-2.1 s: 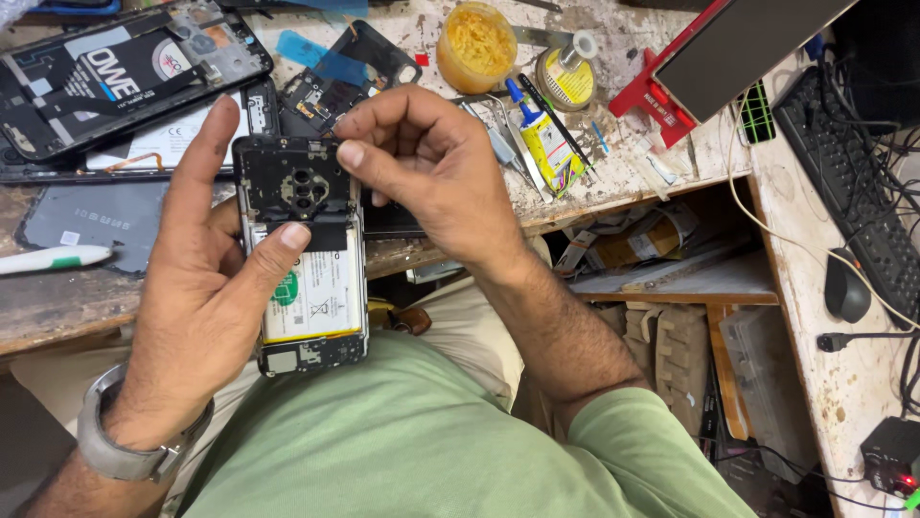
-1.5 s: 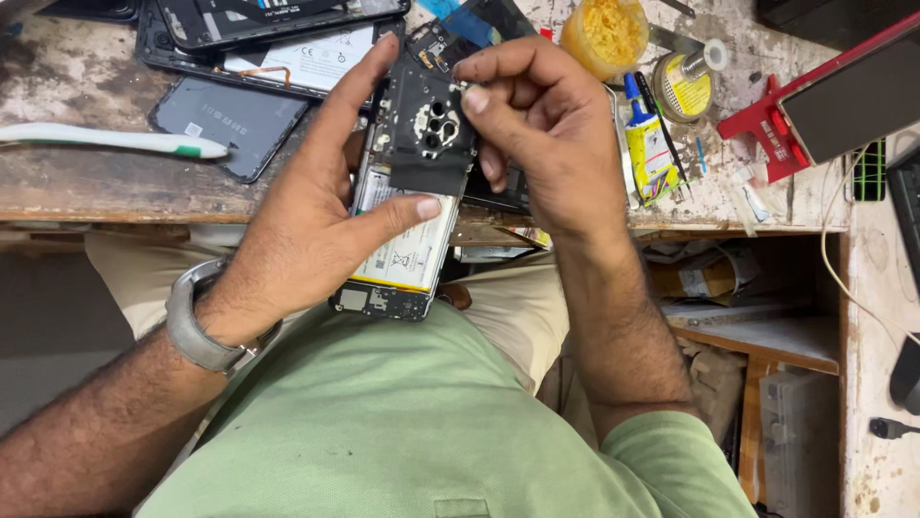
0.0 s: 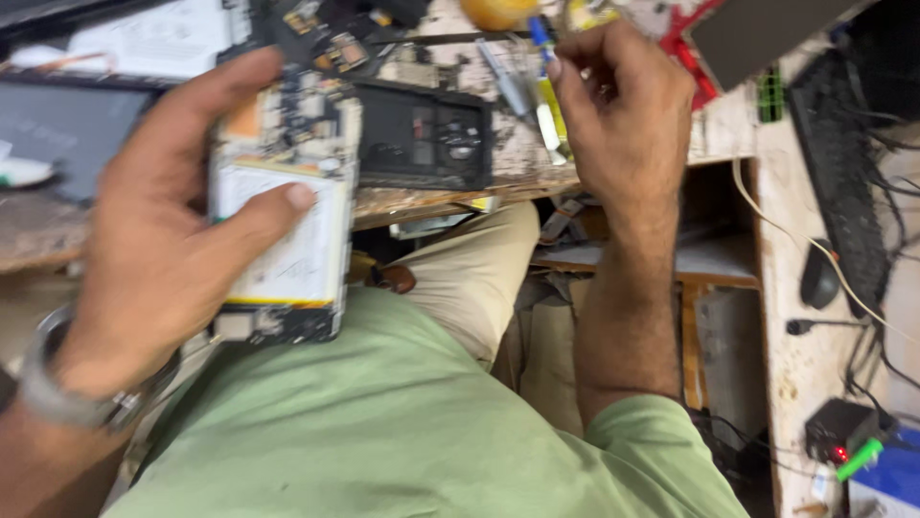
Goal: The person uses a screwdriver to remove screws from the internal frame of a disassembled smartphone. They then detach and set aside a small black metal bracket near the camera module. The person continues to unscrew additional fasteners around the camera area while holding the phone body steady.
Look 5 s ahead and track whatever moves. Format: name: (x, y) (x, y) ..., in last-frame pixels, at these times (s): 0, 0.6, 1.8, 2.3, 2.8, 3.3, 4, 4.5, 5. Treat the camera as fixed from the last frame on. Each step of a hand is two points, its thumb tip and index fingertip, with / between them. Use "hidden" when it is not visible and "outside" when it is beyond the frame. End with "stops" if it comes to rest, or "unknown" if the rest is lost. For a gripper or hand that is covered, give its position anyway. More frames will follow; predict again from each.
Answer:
opened smartphone body with white battery: (285, 204) (333, 213) (313, 197) (309, 200) (314, 200) (313, 202) (300, 194) stops
gray precision screwdriver: (505, 82) (507, 80) (428, 143) (416, 149) (404, 145) (418, 146) (473, 129) (468, 139) (475, 123)
left hand: (309, 195)/(276, 65) (333, 159)/(353, 101) (307, 136)/(322, 70) (309, 134)/(323, 63) (308, 140)/(323, 74) (308, 142)/(323, 76) (291, 137)/(306, 77) (289, 139)/(303, 76) (285, 140)/(296, 77)
right hand: (556, 58)/(573, 49) (512, 95)/(518, 58) (444, 152)/(469, 132) (400, 164)/(417, 110) (413, 159)/(393, 104) (427, 160)/(416, 139) (475, 138)/(490, 124) (463, 175)/(410, 118) (468, 170)/(409, 106)

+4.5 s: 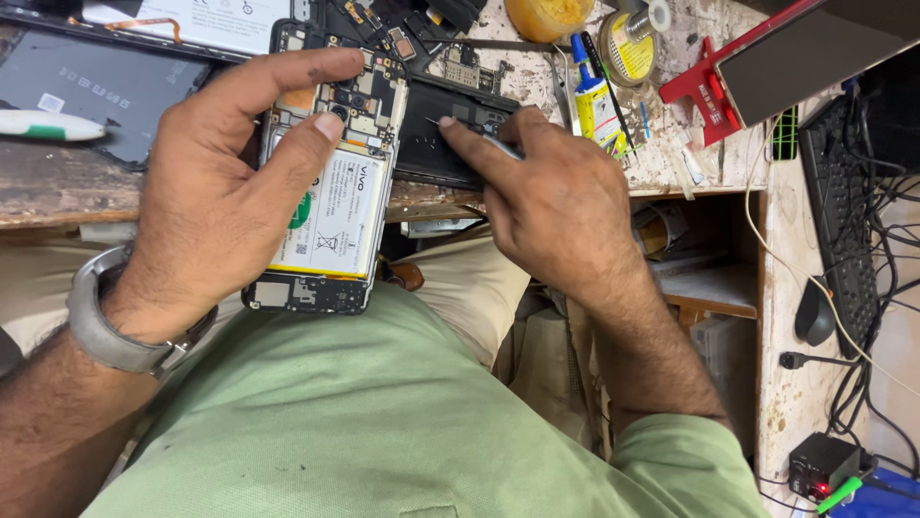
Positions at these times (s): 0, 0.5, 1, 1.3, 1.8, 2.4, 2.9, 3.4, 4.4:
gray precision screwdriver: (500, 147) (510, 132) (522, 115) (510, 115) (496, 114) (463, 121) (473, 95) (485, 108) (500, 123)
left hand: (333, 129)/(354, 70) (330, 129)/(349, 70) (337, 124)/(359, 63) (347, 130)/(373, 67) (350, 130)/(379, 69) (342, 132)/(371, 72) (337, 129)/(361, 67) (331, 129)/(353, 71) (325, 131)/(347, 73)
right hand: (490, 181)/(447, 121) (496, 177)/(448, 109) (504, 118)/(511, 96) (514, 117)/(516, 95) (496, 121)/(492, 97) (451, 109)/(461, 58) (446, 101)/(452, 37) (444, 80)/(457, 36) (494, 137)/(512, 115)

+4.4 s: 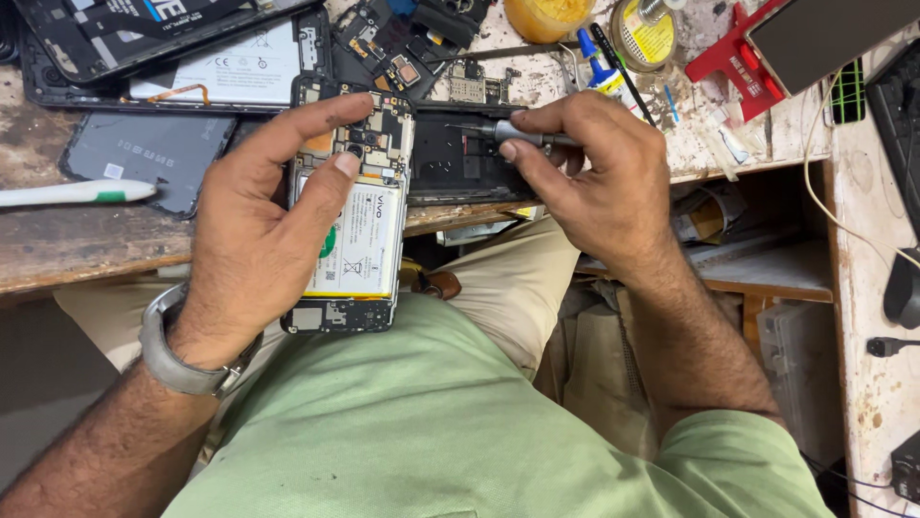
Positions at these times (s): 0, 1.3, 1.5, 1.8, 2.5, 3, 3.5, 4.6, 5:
black camera cover bracket: (448, 19) (448, 19) (448, 19) (448, 19) outside (458, 19) (338, 135) (336, 131) (347, 140)
gray precision screwdriver: (517, 134) (539, 87) (503, 38) (475, 24) (500, 6) (572, 81) (430, 207) (486, 202) (506, 156)
left hand: (351, 167)/(366, 111) (347, 170)/(356, 111) (349, 173)/(360, 115) (364, 155)/(380, 106) (344, 164)/(356, 108) (347, 165)/(345, 84) (377, 192)/(292, 21) (329, 162)/(309, 46) (346, 169)/(327, 51)
right hand: (514, 148)/(529, 124) (514, 87)/(503, 51) (477, 55)/outside (457, 51)/outside (468, 2)/outside (506, 63)/(512, 52) (431, 186)/(404, 154) (413, 181)/(421, 123) (448, 129)/(450, 105)

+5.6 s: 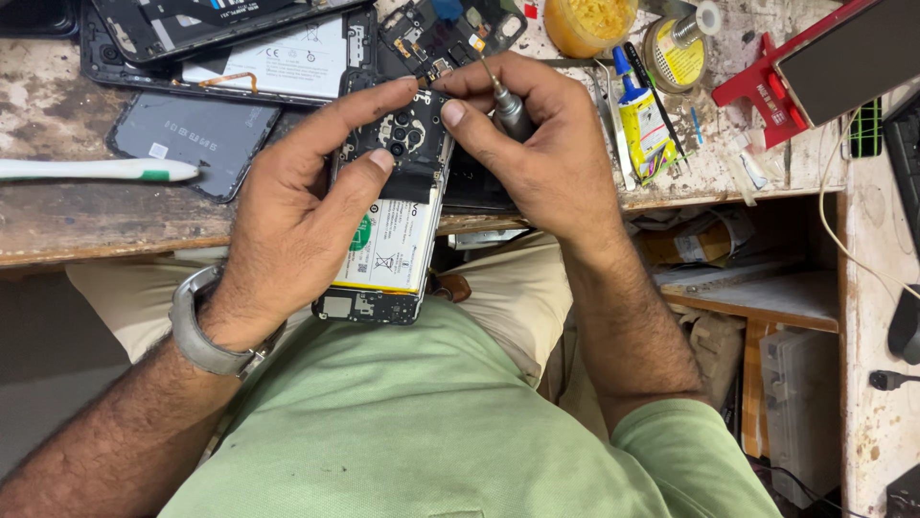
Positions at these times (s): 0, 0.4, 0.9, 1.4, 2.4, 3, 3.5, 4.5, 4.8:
opened smartphone body with white battery: (390, 206) (387, 207) (388, 205) (386, 219) (388, 220) (389, 217) (386, 226) (371, 227) (383, 222)
black camera cover bracket: (401, 141) (398, 141) (397, 141) (395, 156) (391, 156) (392, 155) (388, 167) (378, 152) (385, 155)
gray precision screwdriver: (509, 111) (510, 104) (505, 112) (500, 123) (512, 136) (505, 126) (498, 124) (505, 136) (505, 135)
left hand: (382, 160)/(411, 90) (394, 163)/(412, 92) (393, 166)/(412, 100) (403, 173)/(425, 117) (405, 171)/(413, 95) (405, 174)/(415, 108) (408, 183)/(426, 131) (388, 165)/(403, 94) (402, 172)/(406, 106)
right hand: (450, 111)/(445, 86) (456, 99)/(442, 91) (453, 126)/(442, 97) (447, 136)/(441, 108) (451, 147)/(458, 115) (456, 132)/(443, 100) (451, 135)/(444, 120) (445, 143)/(436, 95) (452, 139)/(440, 94)

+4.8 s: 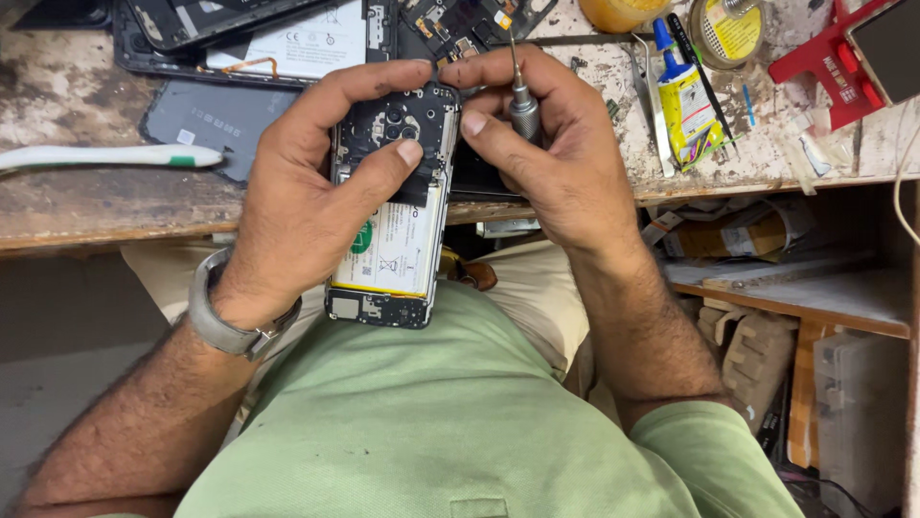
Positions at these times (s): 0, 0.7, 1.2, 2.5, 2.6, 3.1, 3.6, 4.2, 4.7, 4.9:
opened smartphone body with white battery: (394, 206) (401, 202) (397, 203) (405, 207) (405, 208) (402, 206) (413, 198) (412, 198) (411, 196) (419, 187)
gray precision screwdriver: (523, 114) (516, 117) (509, 120) (516, 116) (514, 113) (518, 112) (532, 118) (533, 97) (540, 129) (521, 120)
left hand: (413, 154)/(416, 84) (425, 157)/(430, 81) (419, 158)/(428, 83) (428, 167)/(422, 87) (427, 168)/(423, 87) (440, 186)/(435, 73) (441, 208)/(431, 66) (439, 197)/(433, 67) (433, 177)/(421, 58) (431, 171)/(413, 48)
right hand: (467, 119)/(455, 71) (450, 139)/(455, 79) (452, 135)/(452, 85) (469, 132)/(460, 102) (463, 128)/(457, 99) (465, 119)/(466, 87) (483, 116)/(469, 91) (482, 104)/(477, 88) (472, 129)/(485, 87) (463, 130)/(485, 84)

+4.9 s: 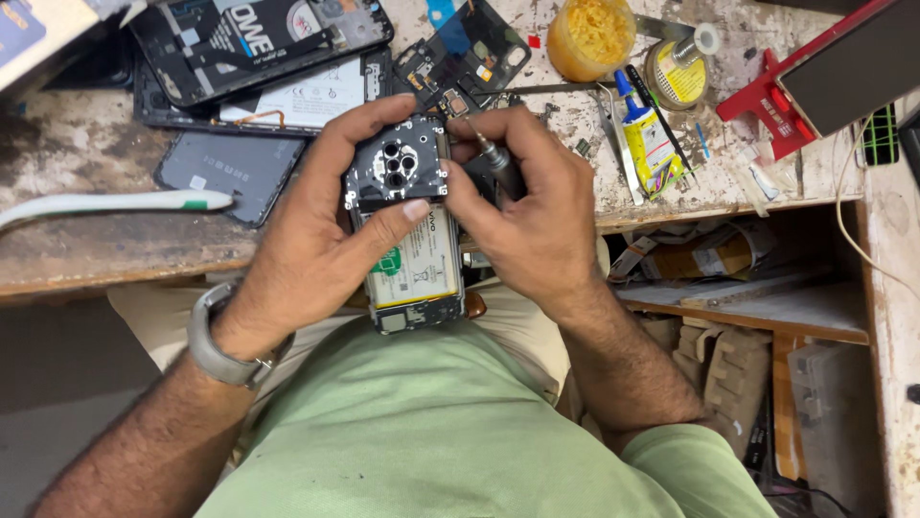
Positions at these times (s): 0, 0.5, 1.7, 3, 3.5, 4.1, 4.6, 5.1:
opened smartphone body with white battery: (410, 224) (414, 222) (417, 217) (412, 214) (405, 213) (415, 193) (413, 190) (402, 203)
black camera cover bracket: (395, 167) (392, 168) (387, 172) (382, 171) (376, 172) (383, 143) (379, 139) (368, 153)
gray precision screwdriver: (499, 163) (475, 162) (441, 159) (450, 160) (436, 156) (438, 146) (432, 135) (457, 146)
left hand: (421, 210)/(402, 105) (416, 215)/(394, 109) (410, 217)/(389, 107) (404, 215)/(382, 104) (394, 219)/(377, 108) (402, 185)/(390, 69) (395, 187)/(382, 64) (376, 210)/(363, 85)
right hand: (447, 172)/(465, 132) (435, 147)/(455, 127) (445, 164)/(430, 87) (445, 164)/(428, 93) (442, 165)/(423, 95) (444, 151)/(426, 85) (443, 142)/(429, 74) (436, 148)/(434, 70)

